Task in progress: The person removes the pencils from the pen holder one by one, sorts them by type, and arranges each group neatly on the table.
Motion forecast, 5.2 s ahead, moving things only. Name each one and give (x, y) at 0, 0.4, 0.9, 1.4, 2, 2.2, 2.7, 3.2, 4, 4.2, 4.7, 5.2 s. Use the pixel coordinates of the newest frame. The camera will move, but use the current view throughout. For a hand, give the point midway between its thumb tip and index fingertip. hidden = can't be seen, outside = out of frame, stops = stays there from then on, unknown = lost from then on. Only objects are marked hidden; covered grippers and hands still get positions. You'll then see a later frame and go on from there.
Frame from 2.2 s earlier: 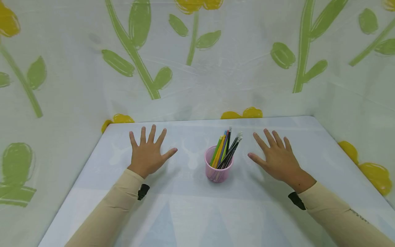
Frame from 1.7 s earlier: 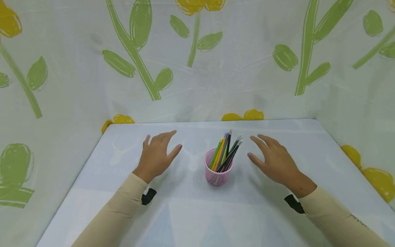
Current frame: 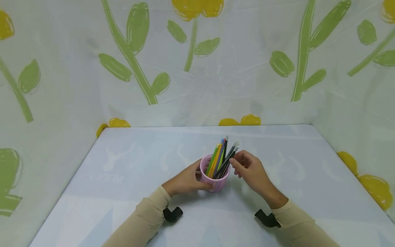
black striped pencil: hidden hidden hidden (230, 160) (228, 161) (228, 161) (228, 161) (228, 161) (230, 159) (231, 158) (238, 155) (254, 149)
left hand: (212, 173) (207, 173) (201, 168) (201, 168) (201, 170) (200, 169) (204, 171) stops
right hand: (230, 162) (228, 166) (227, 164) (230, 163) (228, 163) (227, 163) (227, 164) (227, 163) (229, 161) (230, 160) (238, 154) (255, 142)

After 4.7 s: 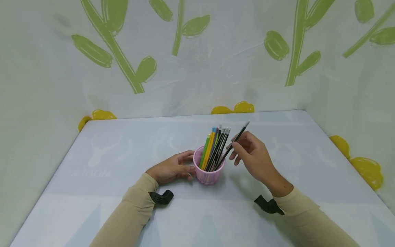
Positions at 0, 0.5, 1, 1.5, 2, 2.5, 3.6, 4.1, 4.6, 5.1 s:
black striped pencil: (233, 145) (248, 137) (240, 138) (236, 147) (236, 152) (236, 159) (233, 166) stops
right hand: (232, 144) (251, 132) (243, 132) (234, 142) (234, 148) (232, 154) (230, 158) (226, 150) (224, 150) (221, 154)

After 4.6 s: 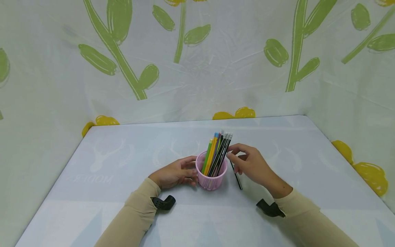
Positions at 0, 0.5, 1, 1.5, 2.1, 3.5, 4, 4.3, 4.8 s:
black striped pencil: hidden (223, 156) (224, 156) (220, 154) (221, 152) (242, 144) (238, 151) (237, 154) (236, 161)
right hand: (225, 154) (223, 159) (223, 160) (219, 155) (220, 153) (240, 132) (235, 142) (234, 146) (231, 153)

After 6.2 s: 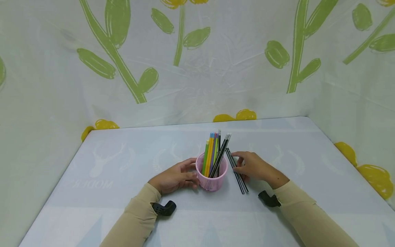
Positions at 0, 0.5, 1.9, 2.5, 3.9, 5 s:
black striped pencil: (221, 156) (221, 156) (221, 156) (221, 156) (227, 153) (248, 139)
right hand: (231, 164) (230, 164) (224, 153) (222, 156) (228, 152) (252, 130)

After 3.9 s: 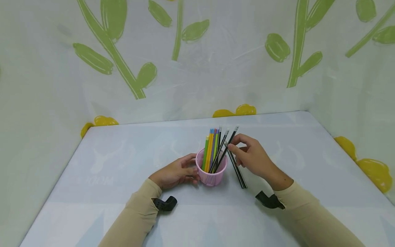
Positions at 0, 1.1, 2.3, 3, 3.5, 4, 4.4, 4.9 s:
black striped pencil: (226, 149) (248, 135) (241, 143) (241, 149) (239, 155) (240, 161) stops
right hand: (228, 148) (252, 126) (238, 135) (237, 140) (234, 148) (234, 153) (234, 156) (234, 157)

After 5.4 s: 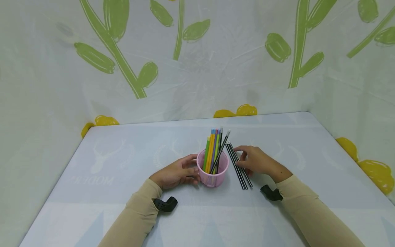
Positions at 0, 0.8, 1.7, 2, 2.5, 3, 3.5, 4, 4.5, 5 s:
black striped pencil: (241, 164) (240, 167) (244, 174) stops
right hand: (234, 158) (231, 155) (225, 150) (223, 150) (221, 154) stops

